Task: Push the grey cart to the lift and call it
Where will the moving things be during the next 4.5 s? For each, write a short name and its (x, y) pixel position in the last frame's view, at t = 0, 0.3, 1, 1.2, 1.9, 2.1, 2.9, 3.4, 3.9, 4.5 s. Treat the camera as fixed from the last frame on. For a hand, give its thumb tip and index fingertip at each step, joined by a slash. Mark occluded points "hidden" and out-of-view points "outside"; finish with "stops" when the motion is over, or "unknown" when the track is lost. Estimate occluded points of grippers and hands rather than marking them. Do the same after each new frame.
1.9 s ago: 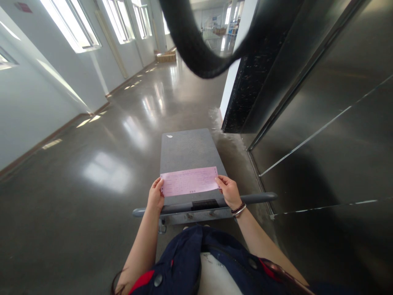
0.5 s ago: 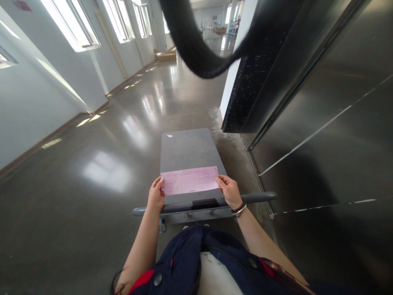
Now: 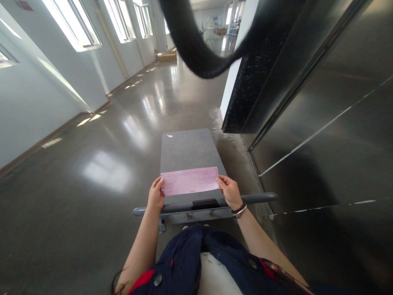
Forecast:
left hand: (163, 180)/(162, 178) (163, 180)/(161, 178) (163, 180)/(161, 179) (162, 181)/(161, 179) (162, 180)/(162, 179) (163, 180)/(163, 179) (160, 180)/(167, 179) (161, 180)/(167, 179) (166, 180)/(172, 180) (170, 179)/(172, 181)

